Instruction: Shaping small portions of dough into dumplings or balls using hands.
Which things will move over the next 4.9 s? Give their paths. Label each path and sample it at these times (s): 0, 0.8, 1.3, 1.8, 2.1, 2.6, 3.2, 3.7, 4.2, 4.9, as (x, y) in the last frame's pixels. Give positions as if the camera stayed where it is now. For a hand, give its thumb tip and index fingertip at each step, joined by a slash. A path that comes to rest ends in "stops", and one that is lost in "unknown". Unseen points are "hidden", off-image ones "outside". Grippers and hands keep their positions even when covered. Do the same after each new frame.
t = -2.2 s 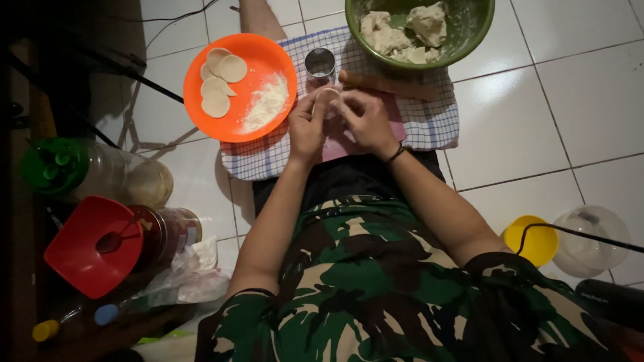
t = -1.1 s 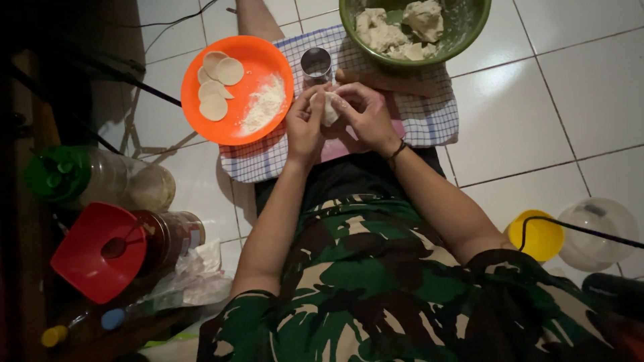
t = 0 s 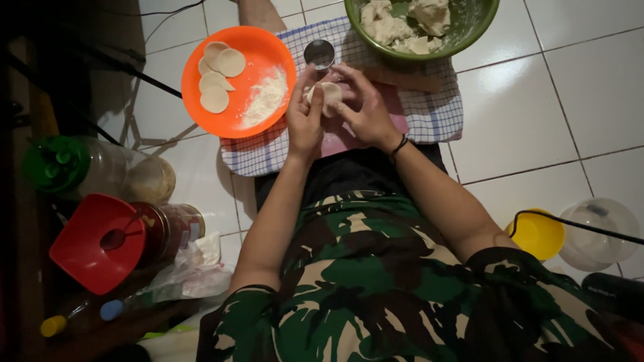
small round piece of dough: (326, 99) (329, 98) (326, 99) (320, 102) (322, 103) (320, 102) (331, 98) (333, 93) (332, 94) (337, 91)
left hand: (320, 91)/(313, 66) (317, 92)/(324, 81) (317, 92)/(327, 81) (326, 99)/(327, 85) (330, 100)/(331, 86) (329, 97)/(328, 84) (322, 94)/(317, 79) (332, 101)/(327, 89) (321, 95)/(323, 85) (329, 95)/(326, 81)
right hand: (336, 109)/(334, 68) (340, 104)/(345, 59) (328, 116)/(332, 70) (332, 112)/(330, 75) (334, 114)/(331, 77) (336, 121)/(329, 73) (342, 100)/(347, 63) (342, 100)/(342, 78) (341, 98)/(346, 68) (331, 99)/(335, 91)

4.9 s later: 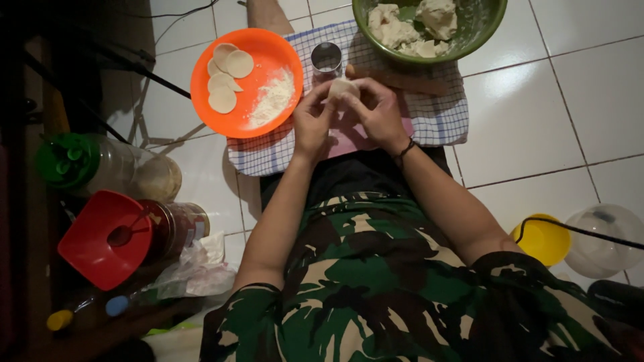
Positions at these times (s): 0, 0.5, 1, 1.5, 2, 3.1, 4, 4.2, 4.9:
small round piece of dough: (343, 90) (339, 100) (335, 99) (338, 95) (344, 88) (335, 96) (346, 121) (347, 128) (346, 129)
left hand: (335, 94)/(332, 80) (333, 91)/(347, 93) (328, 93)/(338, 90) (354, 109)/(346, 85) (338, 100)/(337, 87) (339, 95)/(334, 89) (341, 123)/(339, 117) (343, 132)/(340, 122) (349, 137)/(343, 120)
right hand: (337, 98)/(342, 91) (337, 101)/(338, 90) (335, 127)/(332, 79) (341, 107)/(340, 77) (351, 106)/(346, 78) (344, 102)/(338, 95) (349, 127)/(347, 117) stops

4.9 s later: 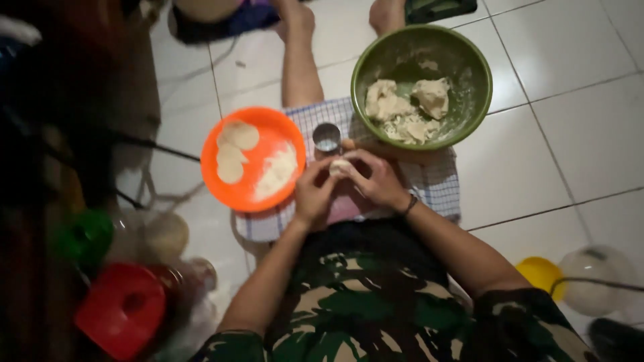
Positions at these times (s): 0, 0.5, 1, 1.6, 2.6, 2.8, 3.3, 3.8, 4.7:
small round piece of dough: (340, 168) (341, 163) (331, 142) (340, 146) (327, 148) (323, 150) (303, 161) (311, 165) (311, 167)
left hand: (343, 175)/(337, 159) (346, 169)/(340, 153) (338, 145)/(332, 134) (345, 149)/(341, 138) (332, 153)/(327, 140) (333, 155)/(326, 142) (303, 169)/(299, 157) (308, 172)/(306, 165) (308, 174)/(307, 165)
right hand: (342, 170)/(341, 159) (344, 165)/(342, 154) (426, 146)/(417, 139) (405, 146)/(403, 144) (356, 190)/(357, 164) (362, 145)/(360, 138) (280, 127)/(273, 116) (270, 143)/(265, 138) (276, 122)/(265, 119)

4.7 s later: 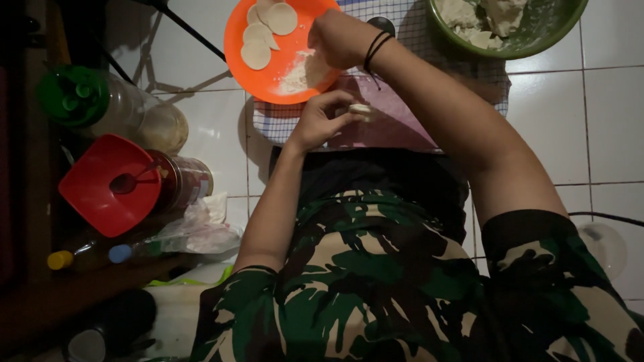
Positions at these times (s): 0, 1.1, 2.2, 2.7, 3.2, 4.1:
small round piece of dough: (361, 111) (362, 112) (330, 93) (349, 97) (359, 99) (358, 102)
left hand: (356, 118)/(358, 107) (353, 115)/(355, 105) (326, 99)/(324, 86) (343, 103)/(342, 87) (355, 106)/(351, 93) (355, 109)/(352, 95)
right hand: (328, 51)/(315, 46) (338, 81)/(314, 59) (329, 69)/(319, 60) (351, 70)/(353, 69) (388, 108)/(387, 101) (405, 109)/(396, 104)

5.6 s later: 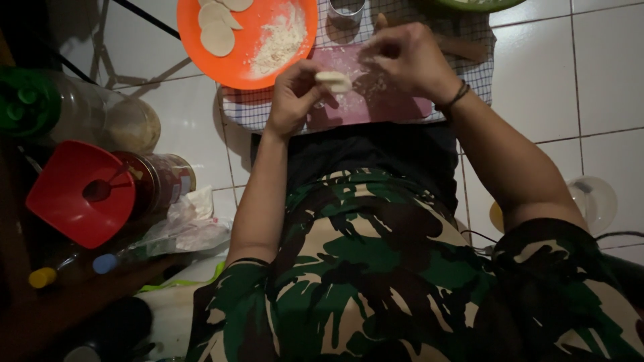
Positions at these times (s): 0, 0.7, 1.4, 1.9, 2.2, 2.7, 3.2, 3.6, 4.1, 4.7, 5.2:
small round piece of dough: (333, 81) (334, 95) (321, 90) (322, 87) (324, 86) (321, 86) (329, 82) (360, 57) (365, 58) (364, 65) (372, 54)
left hand: (328, 90)/(326, 72) (327, 102)/(325, 86) (311, 94)/(313, 79) (313, 92)/(316, 77) (316, 92)/(318, 78) (313, 91)/(317, 76) (321, 88)/(322, 71) (352, 66)/(351, 49) (355, 72)/(345, 46) (364, 69)/(354, 56) (362, 66)/(357, 55)
right hand: (364, 60)/(359, 50) (284, 35)/(280, 29) (313, 51)/(296, 37) (376, 117)/(370, 84) (346, 139)/(341, 90) (345, 141)/(339, 89) (354, 127)/(346, 82) (425, 32)/(385, 22) (370, 61)/(367, 53) (371, 68)/(365, 55) (374, 59)/(377, 42)

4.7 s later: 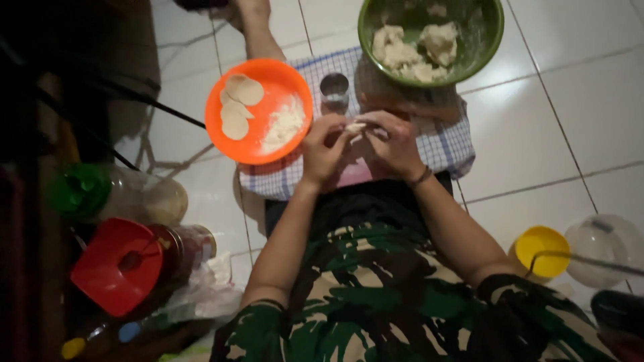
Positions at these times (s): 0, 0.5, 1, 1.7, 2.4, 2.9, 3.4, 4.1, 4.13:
small round piece of dough: (355, 129) (361, 120) (365, 120) (362, 124) (350, 127) stops
left hand: (356, 132)/(347, 123) (354, 130)/(349, 121) (350, 117)/(353, 114) (357, 124)/(352, 117) (349, 121)/(349, 119) (350, 123)/(352, 122) (357, 133)/(351, 120) (353, 122)/(352, 119) (352, 121)/(351, 118)
right hand: (361, 131)/(355, 121) (364, 124)/(365, 110) (369, 123)/(374, 105) (357, 130)/(358, 121) (356, 143)/(353, 115) (352, 139)/(354, 108) (361, 126)/(358, 117) (356, 129)/(355, 121) (354, 132)/(354, 119)

